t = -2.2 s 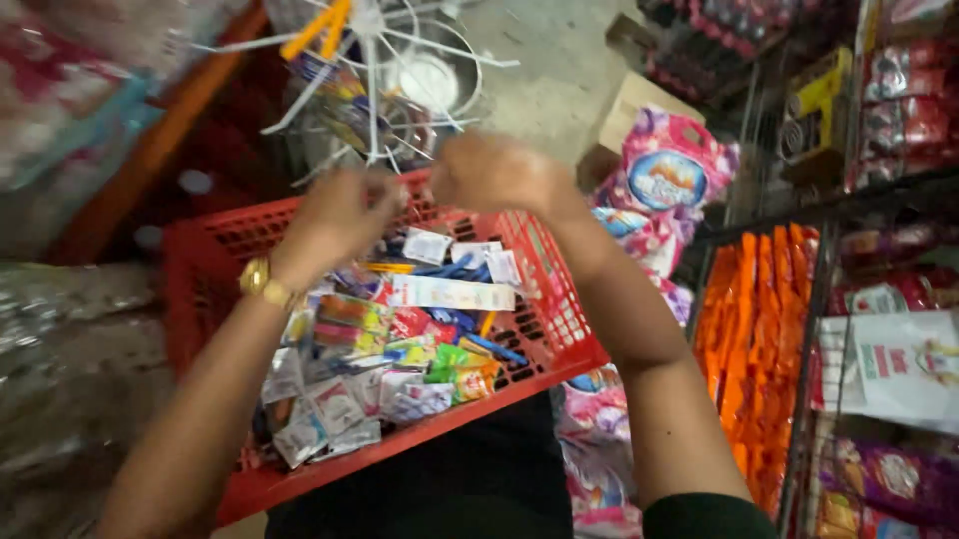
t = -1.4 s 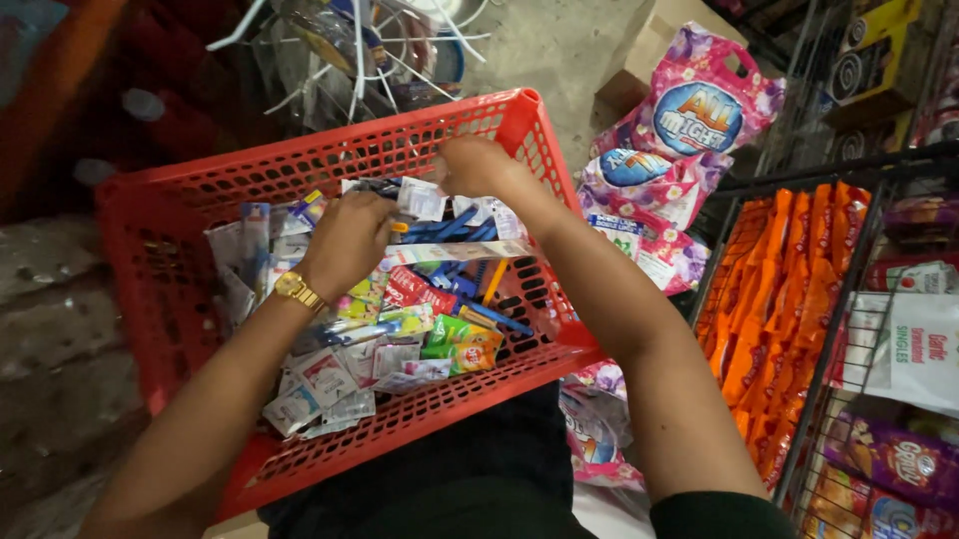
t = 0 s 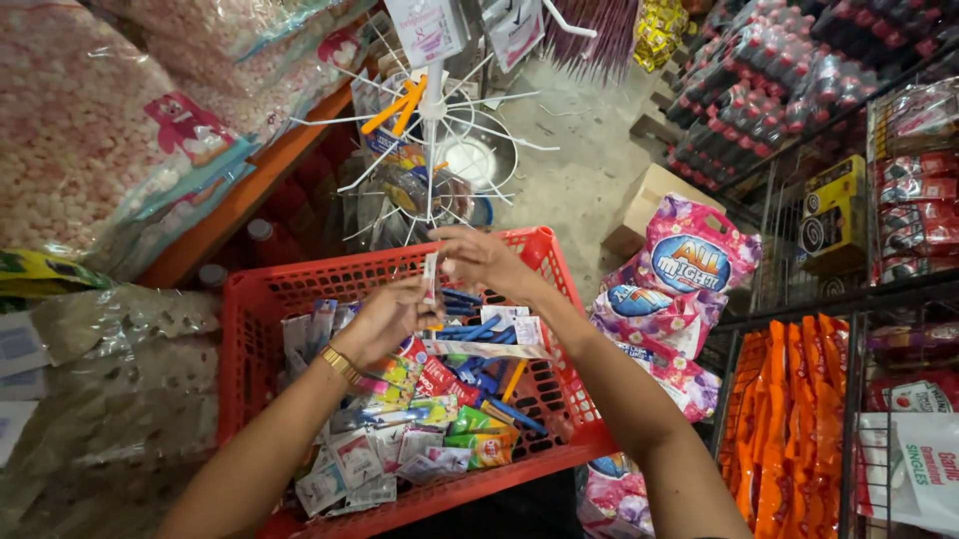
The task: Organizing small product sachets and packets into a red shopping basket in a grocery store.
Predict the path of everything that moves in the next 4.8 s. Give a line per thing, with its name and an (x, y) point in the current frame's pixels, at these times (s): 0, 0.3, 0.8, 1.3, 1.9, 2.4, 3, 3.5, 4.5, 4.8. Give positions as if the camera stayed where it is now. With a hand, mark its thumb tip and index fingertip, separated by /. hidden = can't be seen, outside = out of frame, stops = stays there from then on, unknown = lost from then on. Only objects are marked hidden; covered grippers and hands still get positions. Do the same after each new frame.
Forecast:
small white and pink deodorant sachet: (432, 279) (430, 271) (433, 269) (439, 270) (437, 296) (441, 263) (521, 175) (522, 168) (519, 77) (491, 47)
left hand: (423, 285)/(435, 285) (419, 271)/(444, 280) (412, 269)/(423, 273) (417, 276)/(426, 278) (417, 275)/(422, 273) (424, 253)/(431, 251) (513, 157)/(508, 154) (525, 135)/(541, 133) (496, 78)/(487, 77) (469, 62)/(467, 72)
right hand: (446, 268)/(434, 247) (447, 259)/(443, 258) (450, 256)/(442, 257) (450, 253)/(442, 253) (436, 274)/(435, 276) (448, 248)/(446, 246) (550, 166)/(543, 156) (559, 135)/(550, 119) (546, 50)/(548, 21) (515, 33)/(522, 3)

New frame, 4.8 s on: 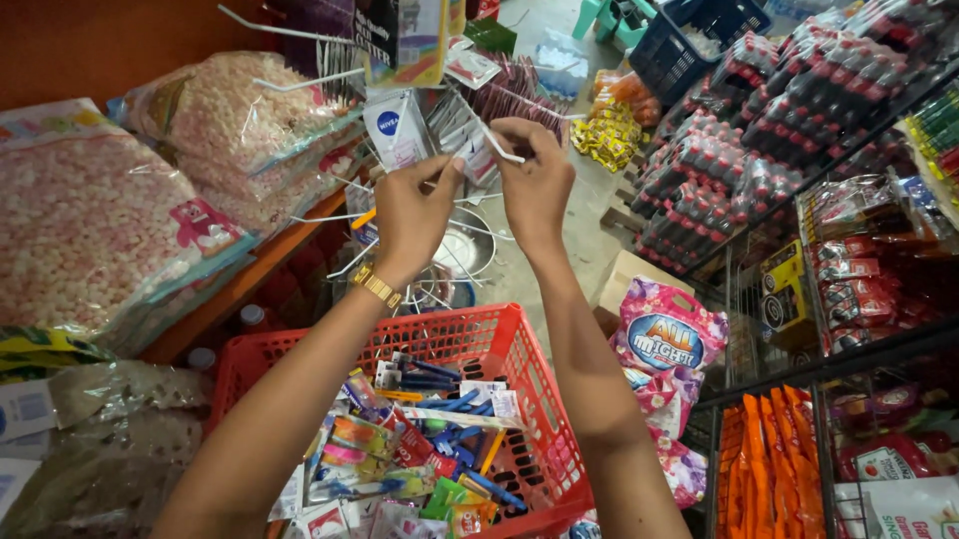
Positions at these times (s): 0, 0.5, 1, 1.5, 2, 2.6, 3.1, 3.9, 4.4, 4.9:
small white and pink deodorant sachet: (477, 154) hidden hidden hidden hidden (459, 140) (459, 140) (459, 140) (459, 140) hidden
small white and pink deodorant sachet: (505, 404) (505, 404) (505, 404) (485, 369) (386, 312) (384, 338) (392, 333) (509, 191) (505, 180) (469, 168)
left hand: (460, 164)/(459, 171) (433, 308)/(435, 304) (427, 393)/(428, 390) (420, 377)/(418, 376) (399, 320)/(401, 329) (389, 337)/(389, 337) (392, 334)/(393, 333) (493, 201)/(490, 192) (486, 185)/(481, 178) (451, 165)/(448, 163)
right hand: (495, 144)/(499, 125) (471, 285)/(460, 286) (498, 371)/(497, 372) (492, 357)/(489, 352) (426, 334)/(421, 322) (405, 338)/(406, 332) (415, 328)/(414, 324) (532, 185)/(533, 171) (523, 171)/(525, 158) (485, 180)/(481, 153)

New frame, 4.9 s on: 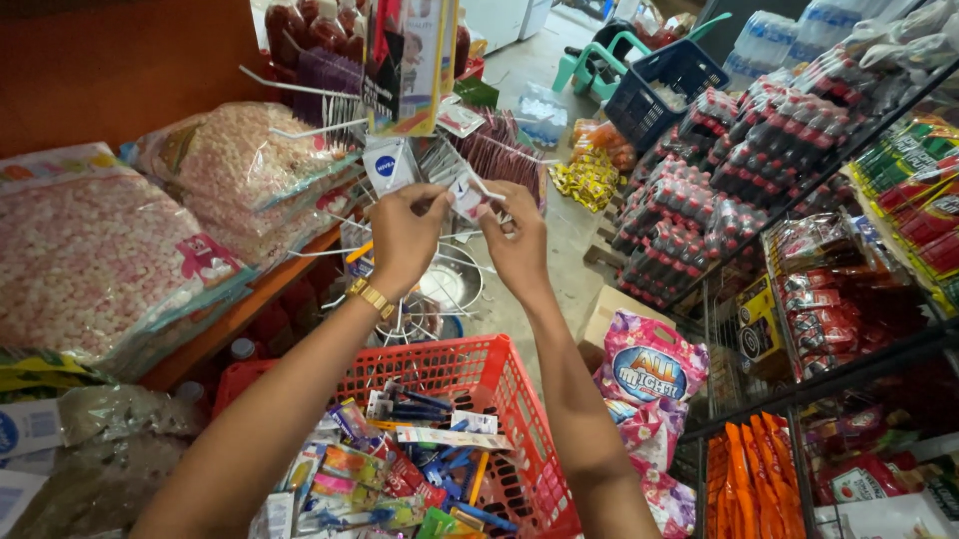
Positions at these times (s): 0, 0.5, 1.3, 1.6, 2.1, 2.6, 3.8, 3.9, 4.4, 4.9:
small white and pink deodorant sachet: (469, 198) hidden hidden hidden hidden (436, 202) stops
white and blue Nivea sachet: (474, 424) (474, 424) (472, 416) (478, 416) (436, 382) (415, 376) (418, 386) (407, 363) (398, 284) (391, 225)
left hand: (449, 196)/(446, 195) (450, 324)/(445, 327) (430, 449)/(433, 445) (431, 450)/(431, 448) (429, 377)/(424, 360) (412, 370)/(411, 356) (413, 358)/(415, 356) (405, 344)/(409, 342) (386, 260)/(384, 249) (370, 205)/(373, 181)
right hand: (482, 210)/(478, 185) (486, 342)/(478, 336) (487, 412)/(483, 402) (480, 407)/(478, 397) (445, 375)/(444, 368) (419, 366)/(421, 357) (429, 356)/(430, 347) (427, 347)/(425, 339) (415, 271)/(413, 256) (412, 229)/(399, 200)

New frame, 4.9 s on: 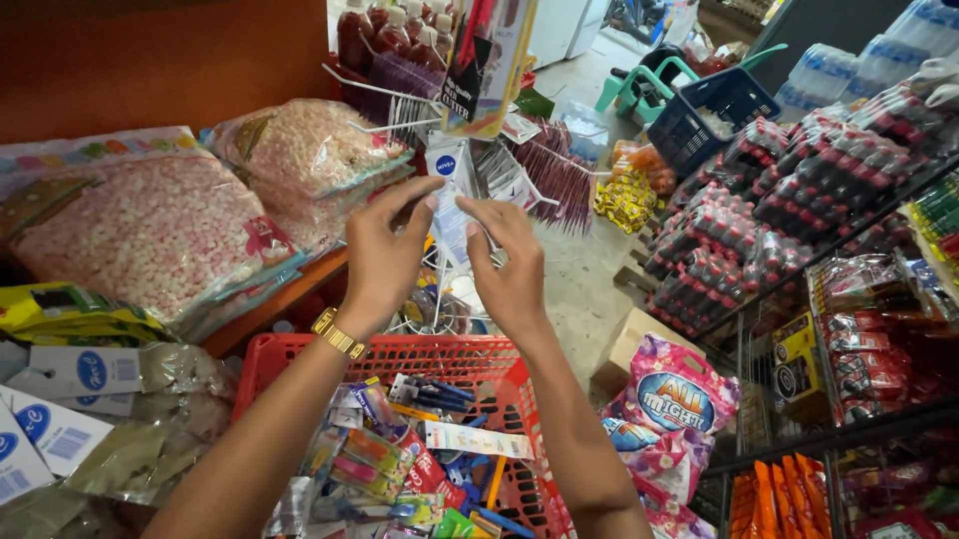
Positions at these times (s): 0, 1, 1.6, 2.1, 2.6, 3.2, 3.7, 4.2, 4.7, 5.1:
white and blue Nivea sachet: (451, 222) (457, 192) stops
small white and pink deodorant sachet: hidden hidden outside outside (416, 422) (438, 344) (447, 333) (467, 298) (495, 282) (548, 262)
left hand: (432, 201)/(437, 179) (438, 303)/(446, 285) (420, 442)/(431, 426) (418, 434)/(429, 426) (418, 375)/(423, 378) (414, 364)/(420, 361) (416, 331)/(423, 333) (451, 293)/(449, 284) (472, 269)/(470, 261) (532, 241)/(532, 234)
right hand: (470, 227)/(461, 198) (454, 347)/(445, 336) (480, 414)/(475, 416) outside/(419, 529) (422, 421)/(429, 423) (449, 356)/(450, 343) (461, 346)/(454, 333) (458, 306)/(453, 305) (494, 284)/(500, 262) (553, 268)/(553, 248)

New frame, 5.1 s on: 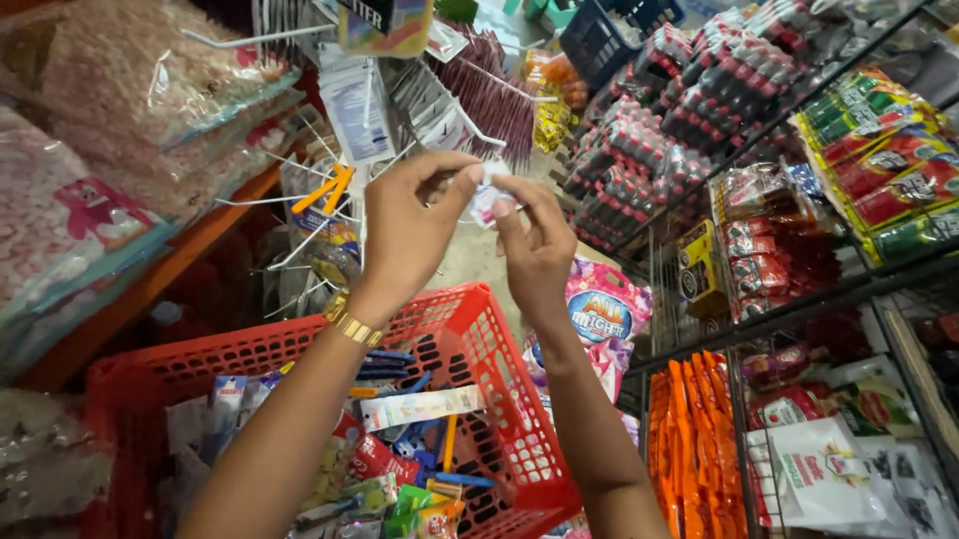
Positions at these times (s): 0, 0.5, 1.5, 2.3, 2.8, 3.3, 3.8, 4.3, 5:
small white and pink deodorant sachet: (489, 196) (490, 180) (477, 208) (496, 176) (465, 151) (469, 135) stops
long white flat packet: (423, 406) (423, 406) (423, 406) (423, 406) (423, 406) (423, 406) (423, 406) (456, 407) (453, 393)
left hand: (475, 173)/(473, 164) (479, 153)/(473, 152) (454, 208)/(456, 199) (476, 177)/(479, 155) (448, 166)/(445, 132) (427, 271)/(427, 268) (404, 425)/(398, 372) (398, 422)/(390, 387) (376, 391)/(387, 366)
right hand: (499, 205)/(497, 180) (494, 197)/(494, 160) (506, 223)/(501, 203) (516, 184)/(517, 163) (477, 177)/(483, 142) (454, 252)/(449, 245) (419, 415)/(425, 394) (413, 424)/(404, 385) (413, 409)/(408, 378)

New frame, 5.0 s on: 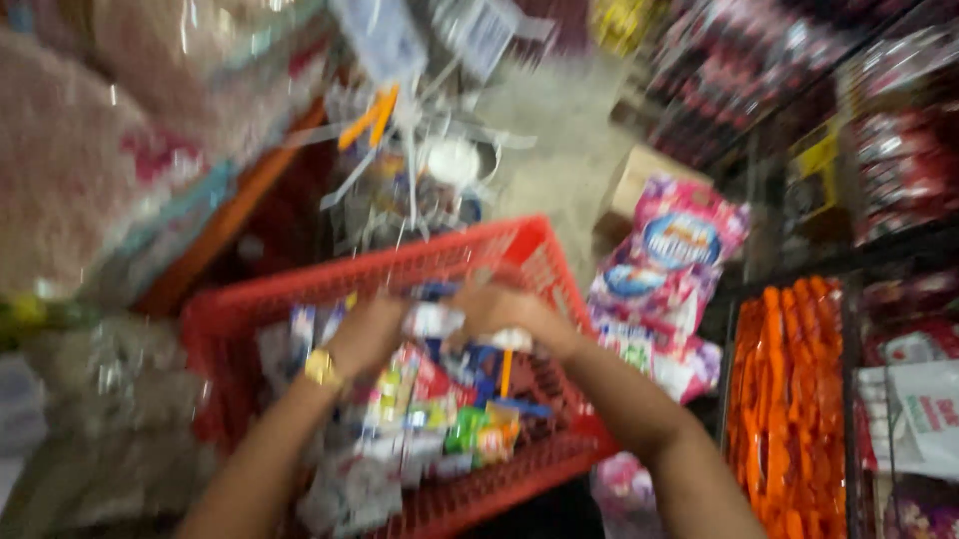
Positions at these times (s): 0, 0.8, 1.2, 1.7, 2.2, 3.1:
long white flat packet: (487, 335) (464, 316) (470, 320) (480, 320) stops
small white and pink deodorant sachet: hidden (448, 462) (448, 462) (457, 442) (421, 272) (421, 291)
left hand: (411, 331)/(422, 306) (418, 349)/(417, 349) (459, 410)/(451, 404) (454, 429)/(455, 424) (412, 273)/(404, 277) (406, 274)/(410, 269)
right hand: (452, 349)/(448, 317) (443, 296)/(452, 284) (424, 300)/(431, 293) (421, 292)/(428, 288) (447, 260)/(438, 268) (426, 283)/(420, 277)

